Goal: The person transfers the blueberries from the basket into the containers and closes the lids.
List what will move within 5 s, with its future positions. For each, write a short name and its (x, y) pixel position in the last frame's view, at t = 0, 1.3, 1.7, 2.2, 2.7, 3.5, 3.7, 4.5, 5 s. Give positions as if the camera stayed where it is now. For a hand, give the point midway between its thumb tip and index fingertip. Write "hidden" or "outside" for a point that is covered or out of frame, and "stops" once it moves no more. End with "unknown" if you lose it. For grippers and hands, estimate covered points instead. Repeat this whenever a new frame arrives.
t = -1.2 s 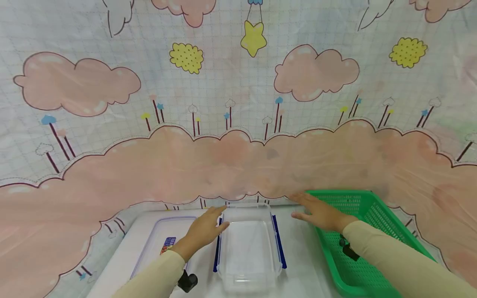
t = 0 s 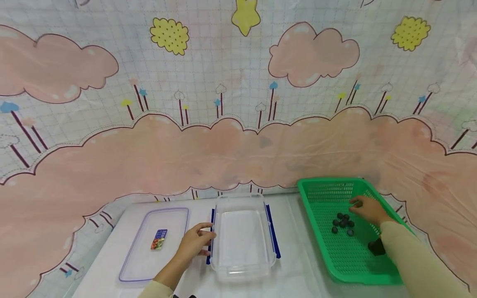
dark blueberry: (351, 223) (353, 226) (353, 226) (354, 225) (353, 222) (342, 215) (339, 214) (326, 212) (314, 215)
left hand: (209, 229) (208, 238) stops
right hand: (345, 205) (347, 223) (347, 224) (350, 222) (349, 218) (338, 212) (334, 211) (320, 208) (307, 212)

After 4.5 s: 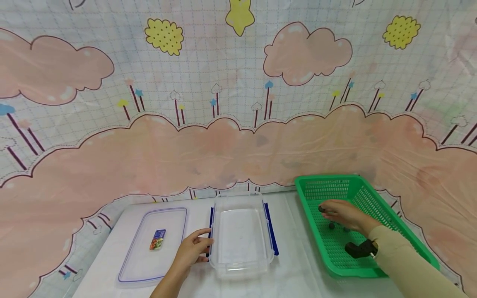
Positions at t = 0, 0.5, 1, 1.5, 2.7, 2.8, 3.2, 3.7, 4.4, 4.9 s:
dark blueberry: (321, 209) (309, 213) (299, 215) (281, 221) (260, 222) (258, 221) (248, 224) (240, 226) (234, 227) (229, 228)
right hand: (316, 205) (303, 210) (292, 212) (274, 220) (255, 219) (253, 219) (243, 222) (233, 223) (229, 226) (225, 227)

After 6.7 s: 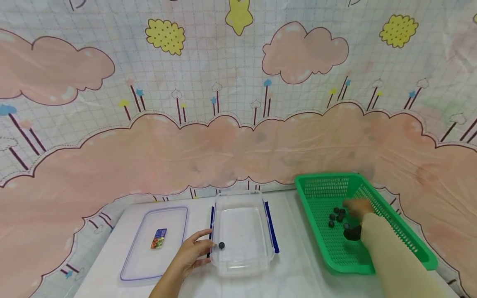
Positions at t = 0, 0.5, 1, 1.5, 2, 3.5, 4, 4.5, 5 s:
dark blueberry: (342, 211) (340, 210) (340, 209) (344, 209) (336, 201) (310, 192) (300, 199) (289, 200) (274, 205)

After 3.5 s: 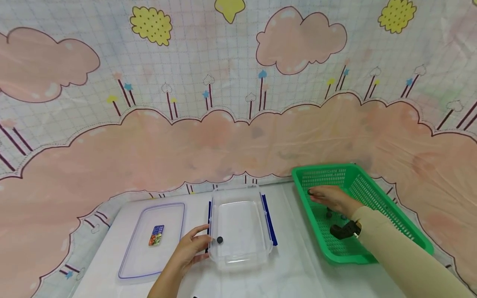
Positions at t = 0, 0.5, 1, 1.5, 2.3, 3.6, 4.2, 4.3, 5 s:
dark blueberry: (310, 192) (298, 200) (286, 202) (269, 208) (244, 207) (217, 218) (215, 237) stops
right hand: (306, 190) (297, 197) (285, 198) (268, 205) (248, 203) (223, 216) (225, 215) (226, 209) (330, 179)

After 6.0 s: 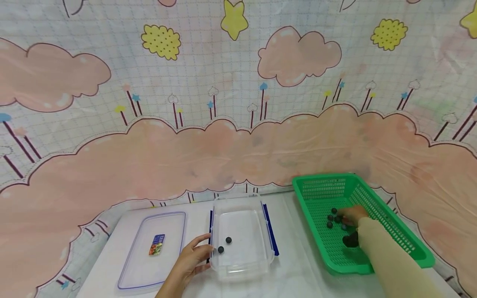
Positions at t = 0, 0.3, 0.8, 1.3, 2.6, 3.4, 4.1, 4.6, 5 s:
dark blueberry: (339, 215) (339, 215) (340, 215) hidden (326, 206) (316, 215) (308, 218) (298, 215) (288, 216)

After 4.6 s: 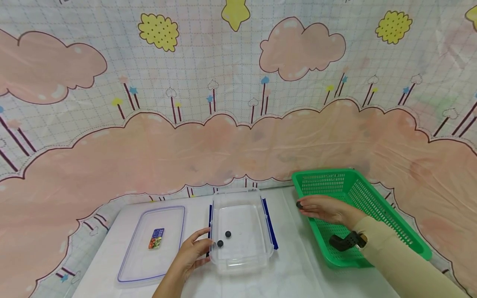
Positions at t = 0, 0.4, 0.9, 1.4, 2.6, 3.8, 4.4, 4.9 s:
dark blueberry: (299, 204) (289, 205) (281, 207) (272, 211) (251, 209) (233, 216) (222, 227) (222, 227)
right hand: (294, 203) (283, 204) (275, 205) (267, 208) (246, 207) (228, 215) (232, 207) (308, 180)

